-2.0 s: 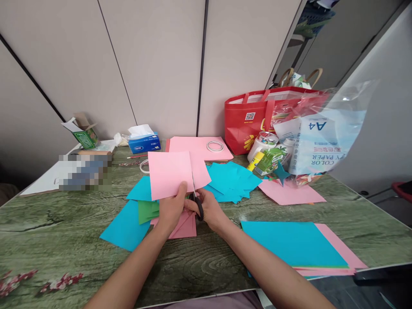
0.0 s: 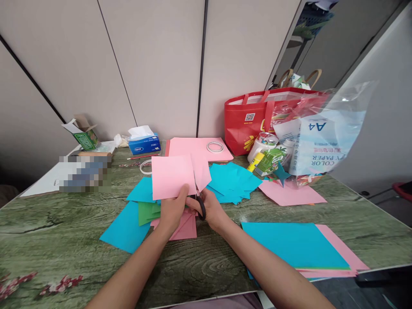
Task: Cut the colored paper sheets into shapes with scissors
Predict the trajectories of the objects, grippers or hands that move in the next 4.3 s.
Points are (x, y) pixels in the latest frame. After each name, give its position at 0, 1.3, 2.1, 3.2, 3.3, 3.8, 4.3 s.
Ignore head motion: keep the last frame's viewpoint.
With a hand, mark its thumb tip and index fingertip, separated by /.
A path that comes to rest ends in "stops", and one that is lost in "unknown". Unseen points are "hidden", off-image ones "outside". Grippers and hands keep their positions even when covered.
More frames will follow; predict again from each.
black-handled scissors: (199, 198) (194, 200) (219, 181) (214, 192) (214, 192) (192, 205) (194, 201)
pink paper sheet: (179, 176) (172, 164) (195, 185) (189, 178) (191, 178) (166, 167) (171, 170)
left hand: (186, 185)/(186, 184) (178, 179)/(178, 188) (177, 174)/(190, 182) (205, 193)/(199, 185) (206, 194)/(201, 186) (177, 172)/(175, 169) (181, 178)/(178, 176)
right hand: (184, 202)/(190, 195) (182, 207)/(182, 199) (209, 175)/(209, 172) (205, 181)/(207, 178) (205, 181)/(208, 176) (181, 221)/(180, 205) (184, 211)/(180, 203)

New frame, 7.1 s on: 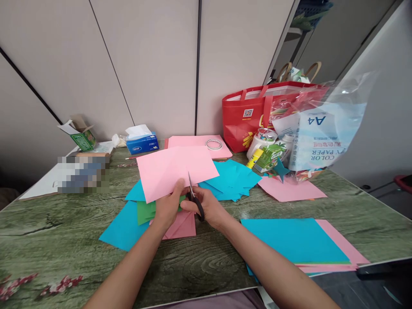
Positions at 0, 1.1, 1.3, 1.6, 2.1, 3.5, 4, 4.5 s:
black-handled scissors: (193, 197) (194, 196) (195, 196) (195, 195) (195, 195) (196, 192) (196, 192) (199, 189)
pink paper sheet: hidden hidden (179, 173) (181, 173) (180, 173) (180, 174) (178, 174) (170, 172)
right hand: (181, 207)/(181, 199) (181, 202)/(185, 204) (182, 204)/(183, 195) (182, 202)/(183, 192) (182, 201)/(186, 197) (183, 199)/(189, 200) (185, 193)/(190, 198) (189, 189)/(192, 189)

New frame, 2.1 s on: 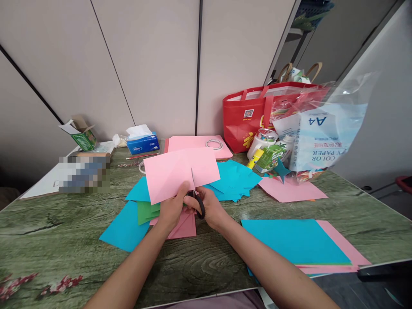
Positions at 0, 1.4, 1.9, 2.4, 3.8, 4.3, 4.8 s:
black-handled scissors: (196, 195) (196, 192) (196, 193) (200, 189) (215, 177) (207, 183) (216, 180)
pink paper sheet: (180, 173) (180, 174) (178, 174) (170, 172) (308, 201) stops
creased blue paper sheet: hidden hidden hidden hidden (169, 181) (182, 180) (192, 184)
left hand: (186, 184)/(186, 186) (190, 184)/(191, 200) (188, 182)/(187, 183) (186, 180)/(182, 174) (178, 191)/(171, 176) (174, 181)/(177, 178) (165, 180)/(167, 175)
right hand: (183, 201)/(186, 197) (184, 199)/(189, 201) (185, 194)/(190, 198) (190, 189)/(192, 189) (208, 172)/(208, 172) (201, 176)/(198, 181) (207, 172)/(205, 172)

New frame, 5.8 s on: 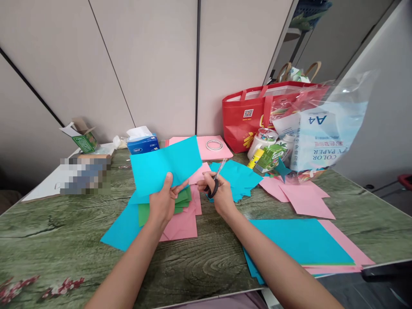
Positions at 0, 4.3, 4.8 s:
black-handled scissors: (216, 180) (190, 200) (190, 200)
left hand: (174, 172)/(171, 170) (175, 178)/(177, 184) unknown
right hand: (204, 177)/(205, 176) (181, 214)/(183, 205) (181, 213)/(182, 205)

